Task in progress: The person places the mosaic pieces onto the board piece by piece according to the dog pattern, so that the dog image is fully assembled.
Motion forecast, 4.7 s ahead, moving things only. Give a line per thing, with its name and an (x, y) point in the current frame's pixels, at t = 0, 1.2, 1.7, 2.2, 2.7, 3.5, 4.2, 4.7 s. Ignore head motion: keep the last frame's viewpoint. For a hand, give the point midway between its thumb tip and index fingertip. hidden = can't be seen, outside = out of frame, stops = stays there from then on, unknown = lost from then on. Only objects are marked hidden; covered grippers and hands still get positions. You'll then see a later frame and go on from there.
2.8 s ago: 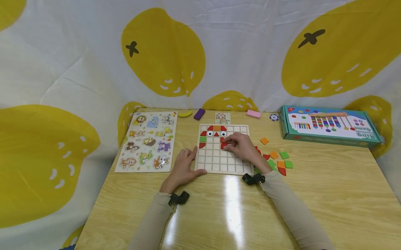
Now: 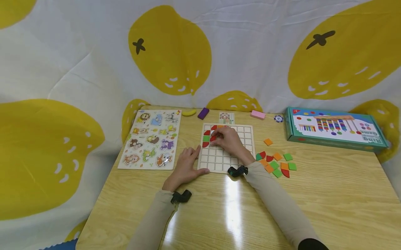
red quarter-circle tile: (263, 154) (264, 155) (265, 144) (231, 138) (213, 144) stops
orange square tile: (268, 142) (268, 142) (268, 142) (268, 142) (268, 142) (264, 139) (260, 136) (222, 143)
right hand: (211, 140) (265, 155) (264, 144) (229, 140) (211, 145) (253, 137) (258, 137) (222, 144)

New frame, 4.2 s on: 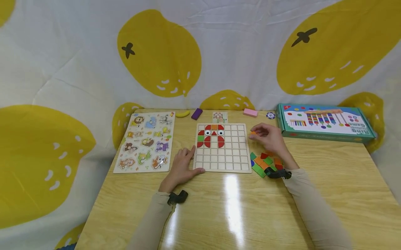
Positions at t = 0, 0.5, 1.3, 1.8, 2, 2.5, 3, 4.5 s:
orange square tile: (253, 133) (216, 142) (214, 144) stops
green square tile: (280, 152) (280, 152) (280, 152) (280, 152) (281, 152) (281, 153) (248, 139) (214, 151)
right hand: (251, 134) (216, 143) (215, 144) (218, 143) (241, 142) (280, 154) (249, 141) (265, 157)

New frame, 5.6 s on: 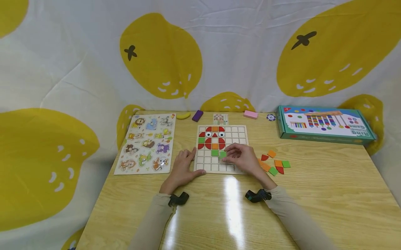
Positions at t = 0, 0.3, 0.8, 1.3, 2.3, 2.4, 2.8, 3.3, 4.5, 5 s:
green square tile: (222, 154) (215, 158) stops
green square tile: (258, 170) (258, 170) (258, 170) (257, 169) (252, 159) (243, 158) (216, 165) stops
orange square tile: (260, 162) (260, 162) (260, 162) (260, 162) (260, 162) (260, 162) (260, 162) (260, 162) (261, 161) (239, 147)
right hand: (224, 156) (215, 160) (217, 161) (257, 172) (248, 162) (241, 160) (216, 167) (215, 168) (261, 161) (237, 148)

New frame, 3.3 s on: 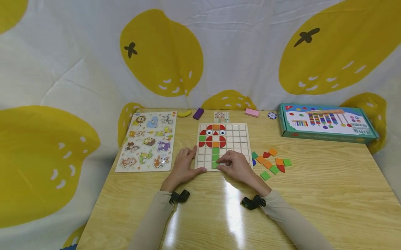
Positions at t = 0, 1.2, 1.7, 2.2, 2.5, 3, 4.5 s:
orange square tile: (261, 159) (262, 160) (240, 145) (223, 150) stops
orange square tile: (273, 151) (273, 151) (273, 151) (273, 151) (273, 151) (273, 151) (224, 157)
right hand: (216, 166) (262, 160) (238, 146) (222, 152) (223, 152) (223, 152) (223, 158)

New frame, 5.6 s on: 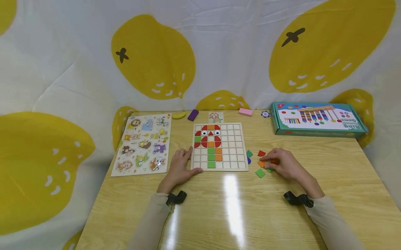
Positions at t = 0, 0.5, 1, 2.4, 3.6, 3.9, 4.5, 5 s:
orange square tile: (262, 164) (260, 157) (230, 147) (225, 150) stops
orange square tile: (273, 159) (273, 159) (273, 159) hidden (253, 148) (228, 156) stops
green square tile: (260, 173) (260, 173) (260, 173) (259, 172) (261, 164) stops
right hand: (264, 164) (261, 156) (229, 148) (260, 173) (253, 149) (229, 158) (229, 157) (252, 152)

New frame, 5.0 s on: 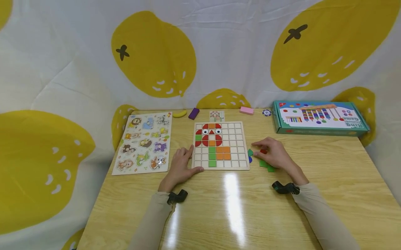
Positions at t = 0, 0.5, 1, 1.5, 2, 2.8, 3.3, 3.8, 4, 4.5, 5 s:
dark green quarter-circle tile: (250, 152) (253, 148) (236, 146) (232, 148) stops
green square tile: (263, 163) (263, 163) (263, 163) (263, 163) (263, 163) (260, 155) (237, 153) (235, 156) stops
green square tile: (271, 168) (271, 168) hidden hidden hidden hidden hidden hidden hidden (270, 165) (267, 161)
right hand: (254, 151) (255, 147) (236, 147) (232, 150) (252, 154) (261, 153) (236, 155) (235, 157) (244, 156) (272, 167) (270, 161)

